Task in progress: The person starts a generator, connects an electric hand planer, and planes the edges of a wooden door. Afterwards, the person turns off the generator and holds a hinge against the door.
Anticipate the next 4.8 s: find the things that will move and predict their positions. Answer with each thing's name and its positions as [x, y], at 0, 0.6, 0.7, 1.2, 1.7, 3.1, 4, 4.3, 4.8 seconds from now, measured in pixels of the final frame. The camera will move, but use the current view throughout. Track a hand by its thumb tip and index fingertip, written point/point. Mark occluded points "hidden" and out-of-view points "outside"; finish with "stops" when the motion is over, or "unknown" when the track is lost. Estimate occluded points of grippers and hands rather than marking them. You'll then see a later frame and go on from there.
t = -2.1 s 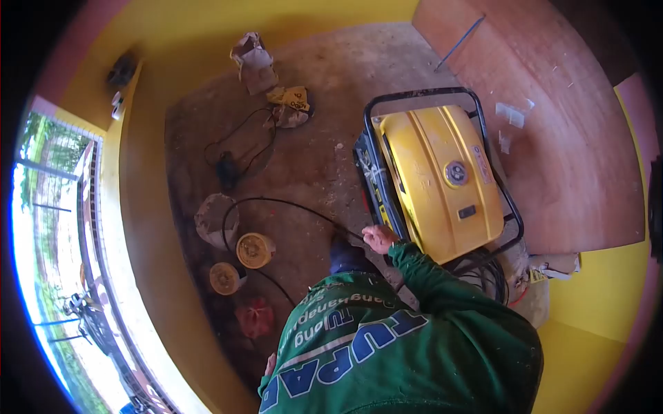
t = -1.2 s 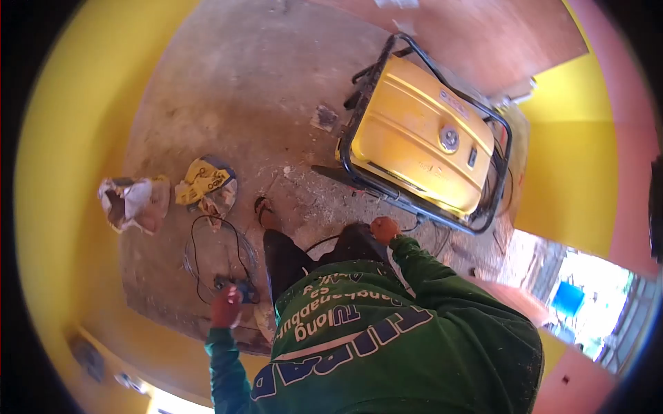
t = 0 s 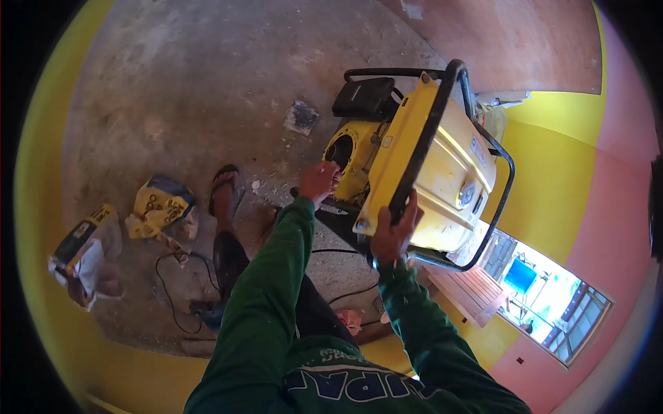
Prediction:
left hand: [335, 165]/[339, 171] [371, 136]/[378, 137] [368, 134]/[378, 138] [372, 131]/[382, 139] [378, 143]/[383, 141] [369, 148]/[369, 139] [428, 204]/[403, 191] [415, 192]/[399, 187] [411, 196]/[404, 193]
right hand: [387, 210]/[413, 192] [386, 213]/[414, 199] [385, 214]/[413, 202] [384, 218]/[415, 206] [381, 219]/[415, 212] [383, 214]/[411, 199] [355, 275]/[354, 270] [354, 249]/[354, 243] [350, 248]/[355, 244]

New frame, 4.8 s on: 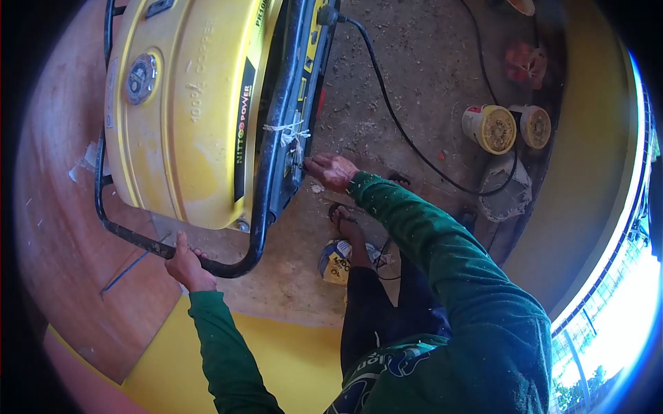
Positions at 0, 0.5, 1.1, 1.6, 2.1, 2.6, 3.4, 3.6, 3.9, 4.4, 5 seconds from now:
blue electric hand planer: [466, 220] [466, 220] [466, 220] [466, 220] [466, 220] [466, 220] [466, 220] [466, 220] [466, 220] [458, 235] [508, 231]
thin black planer cord with plug: [407, 272] [407, 272] [407, 272] [407, 272] [407, 272] [407, 272] [407, 272] [407, 272] [407, 272] [412, 270] [458, 267]
left hand: [180, 230]/[183, 243] [184, 231]/[184, 242] [184, 231]/[182, 243] [185, 232]/[182, 243] [182, 227]/[188, 240] [279, 301]/[276, 302] [436, 207]/[424, 193] [480, 155]/[474, 140] [468, 220]/[470, 212] [462, 242]/[462, 242] [522, 258]/[520, 236]
right hand: [312, 174]/[308, 164] [309, 158]/[309, 169] [308, 159]/[306, 164] [301, 169]/[305, 171] [379, 222]/[383, 207] [487, 281]/[487, 281] [453, 300]/[444, 297] [451, 289]/[444, 287] [434, 254]/[437, 258] [457, 264]/[457, 265] [500, 292]/[499, 293]

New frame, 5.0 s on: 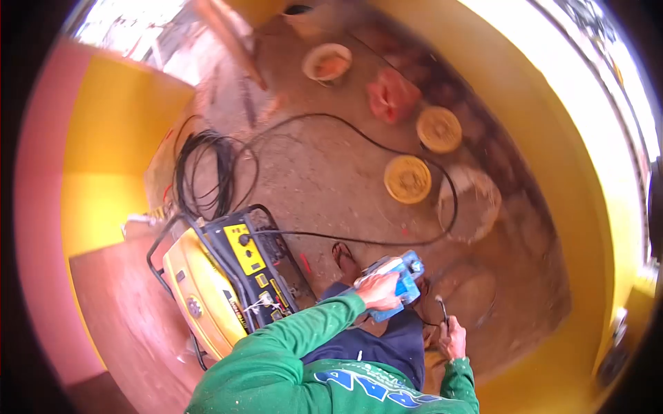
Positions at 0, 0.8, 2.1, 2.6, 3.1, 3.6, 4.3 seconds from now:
blue electric hand planer: [394, 284] [130, 198] [140, 161] [160, 156] [141, 148] [133, 76] [166, 30]
power strip on black extension cord: hidden [183, 144] [183, 144] [183, 147] [171, 70] [188, 26] [197, 34]
thin black planer cord with plug: [443, 313] [186, 28] [177, 118] [208, 124] [179, 79] [194, 41] [206, 55]
left hand: [399, 300]/[393, 284] [110, 195]/[114, 193] [145, 147]/[148, 152] [180, 148]/[184, 151] [141, 137]/[145, 143] [125, 74]/[125, 76] [162, 22]/[163, 24]
right hand: [443, 324]/[447, 324] [157, 35]/[161, 38] [166, 121]/[164, 114] [187, 139]/[185, 139] [174, 60]/[172, 62] [190, 18]/[192, 17] [199, 26]/[202, 25]

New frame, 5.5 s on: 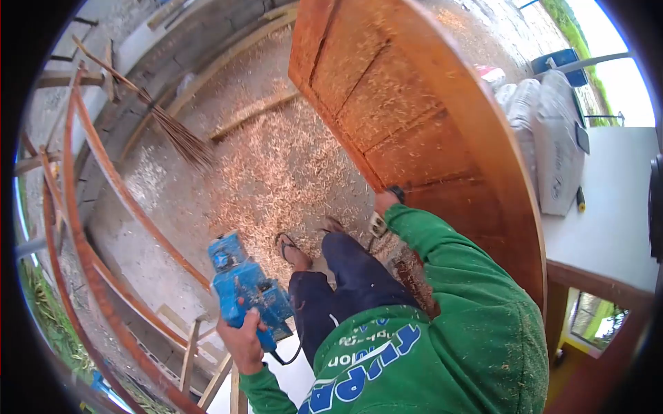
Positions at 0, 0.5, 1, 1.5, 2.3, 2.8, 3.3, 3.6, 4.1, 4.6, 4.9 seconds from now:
blue electric hand planer: [247, 295] [244, 250] [257, 224] [252, 228] [254, 226] [250, 228] [244, 212] [209, 121] hidden outside outside
power strip on black extension cord: [380, 219] [329, 180] [345, 184] stops
thin black planer cord with plug: [347, 243] [336, 208] [342, 215] [344, 210] [340, 200] [334, 204] [308, 217] [271, 216] [252, 126] [254, 93] [295, 79]
left hand: [254, 311]/[243, 302] [242, 257]/[238, 261] [258, 230]/[249, 236] [254, 235]/[244, 237] [253, 233]/[244, 234] [250, 232]/[242, 238] [245, 220]/[235, 221] [196, 132]/[190, 131] unknown
right hand: [382, 208]/[384, 209] [330, 177]/[331, 176] [341, 195]/[348, 190] [355, 198]/[358, 197] [352, 182]/[355, 184] [343, 179]/[344, 180] [331, 186]/[333, 185] [287, 213]/[272, 178] [294, 115]/[301, 122] [277, 81]/[281, 84] [278, 42]/[287, 40]

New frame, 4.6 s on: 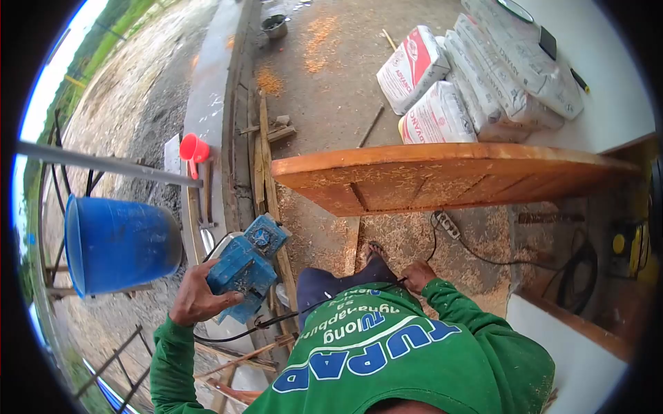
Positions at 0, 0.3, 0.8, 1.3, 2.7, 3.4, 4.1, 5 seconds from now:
blue electric hand planer: [245, 267] [222, 192] [227, 149] [271, 152] [522, 142] [447, 88] [223, 165] [393, 139]
thin black planer cord with plug: [383, 287] [396, 258] [375, 273] [382, 280] [404, 277] [403, 283] [370, 259] [392, 267]
left hand: [240, 296]/[234, 273] [196, 221]/[200, 204] [199, 161]/[207, 152] [238, 156]/[244, 150] [526, 132]/[523, 129] [444, 83]/[440, 78] [194, 171]/[199, 165] [380, 131]/[377, 128]
right hand: [406, 283]/[406, 279] [378, 272]/[376, 262] [337, 273]/[340, 269] [345, 280]/[351, 277] [384, 278]/[392, 273] [399, 283]/[402, 281] [337, 266]/[341, 262] [368, 266]/[377, 260]

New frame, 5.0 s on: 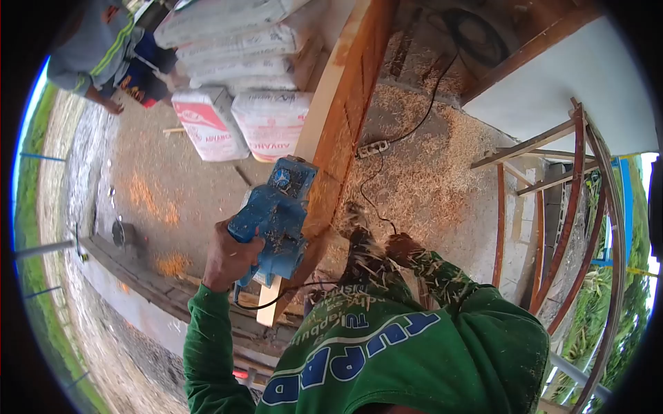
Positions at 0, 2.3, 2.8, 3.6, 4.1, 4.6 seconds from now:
blue electric hand planer: [273, 223] hidden hidden [244, 358] [250, 370] [250, 344]
thin black planer cord with plug: [394, 230] hidden hidden [373, 240] [361, 258] [376, 258]

